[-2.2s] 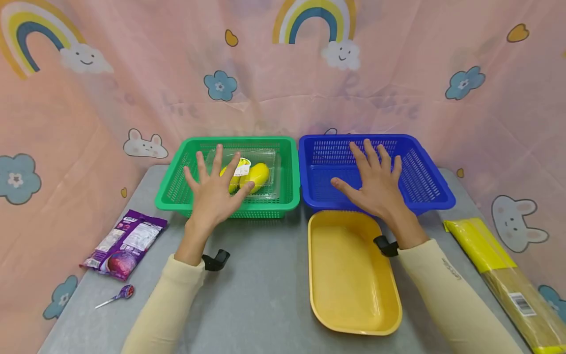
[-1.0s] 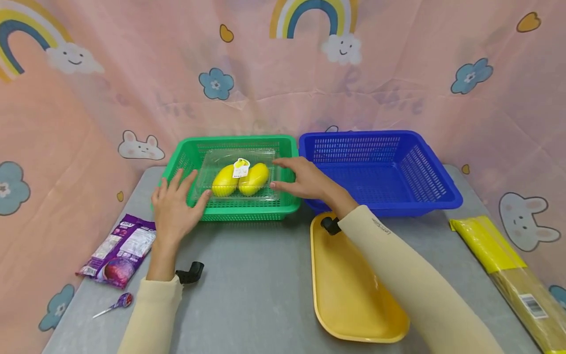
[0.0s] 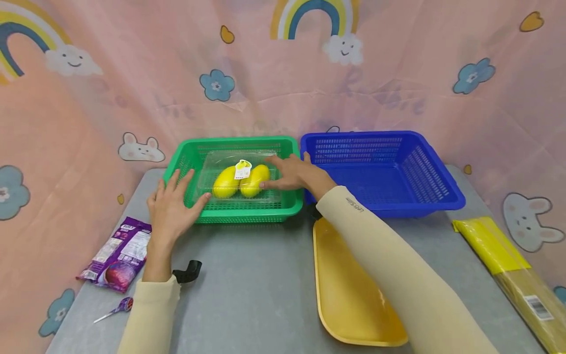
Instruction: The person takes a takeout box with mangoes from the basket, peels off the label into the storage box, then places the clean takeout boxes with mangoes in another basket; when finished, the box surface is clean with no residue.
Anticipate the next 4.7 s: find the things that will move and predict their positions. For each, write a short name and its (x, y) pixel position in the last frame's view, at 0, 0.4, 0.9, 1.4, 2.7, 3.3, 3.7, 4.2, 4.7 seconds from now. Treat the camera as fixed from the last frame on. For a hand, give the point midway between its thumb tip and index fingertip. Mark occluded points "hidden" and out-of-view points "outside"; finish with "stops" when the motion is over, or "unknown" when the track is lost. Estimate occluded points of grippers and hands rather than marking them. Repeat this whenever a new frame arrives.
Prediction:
clear plastic takeout box with two mangoes: (241, 177) (237, 178) (236, 178) (231, 177) (244, 156) (257, 153) (248, 204) (245, 263) (252, 271)
small white and yellow label sticker: (242, 169) (238, 170) (236, 170) (231, 171) (243, 149) (259, 144) (254, 195) (248, 254) (252, 263)
right hand: (271, 170) (269, 170) (268, 169) (266, 170) (280, 151) (307, 152) (305, 202) (300, 257) (297, 269)

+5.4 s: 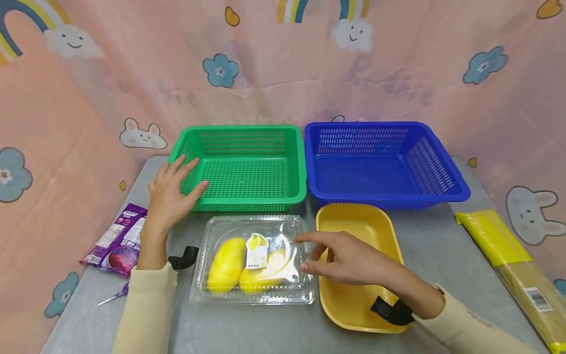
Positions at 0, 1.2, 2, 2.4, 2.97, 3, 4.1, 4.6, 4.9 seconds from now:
small white and yellow label sticker: (256, 251) (258, 251) (258, 252) (258, 252) (258, 255) (258, 255) (260, 254) (262, 255) (277, 252)
left hand: (213, 171) (247, 238) stops
right hand: (305, 255) (296, 227) (266, 239) (264, 240) (265, 241) (265, 241) (273, 238) (273, 239) (277, 233)

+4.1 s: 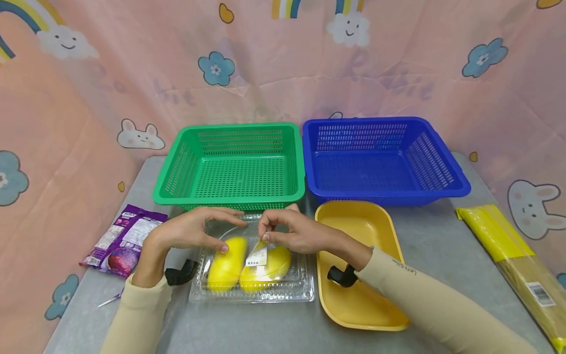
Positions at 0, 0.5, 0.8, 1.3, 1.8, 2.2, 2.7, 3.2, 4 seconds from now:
small white and yellow label sticker: (257, 254) (259, 254) (275, 251) (321, 230) (342, 250) (342, 245) stops
right hand: (271, 237) (271, 238) (275, 232) (334, 224) (355, 252) (356, 250) (351, 251) (343, 237) (383, 201)

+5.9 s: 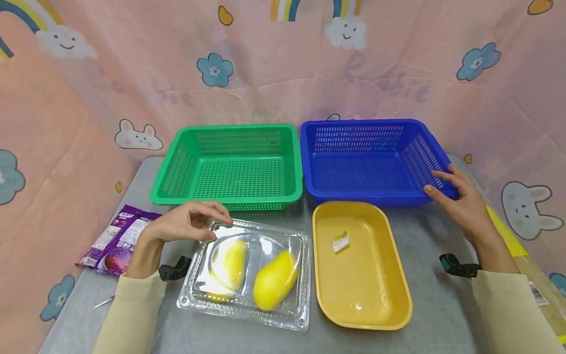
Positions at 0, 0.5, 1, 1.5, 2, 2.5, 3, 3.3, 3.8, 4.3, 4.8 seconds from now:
clear plastic takeout box with two mangoes: (249, 273) (246, 274) (251, 280) (243, 288) (242, 280) (261, 242) (286, 205) (310, 175) (347, 143) (364, 147) (359, 161)
left hand: (231, 232) (231, 227) (235, 239) (234, 239) (226, 226) (238, 190) (254, 162) (274, 141) (306, 118) (331, 122) (340, 137)
right hand: (436, 178) (436, 179) (434, 181) (434, 182) (435, 180) (448, 177) stops

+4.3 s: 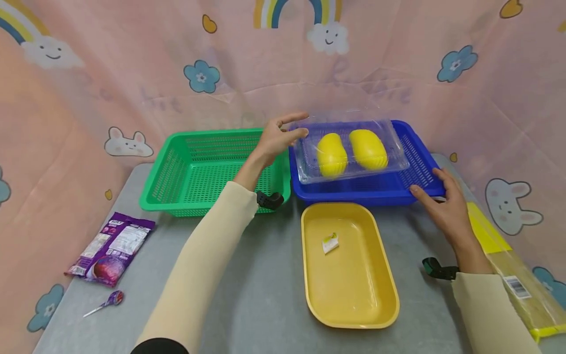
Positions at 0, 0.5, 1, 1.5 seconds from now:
clear plastic takeout box with two mangoes: (348, 148) (346, 163) (348, 165) (348, 168)
left hand: (317, 124) (326, 139) (331, 145) (329, 147)

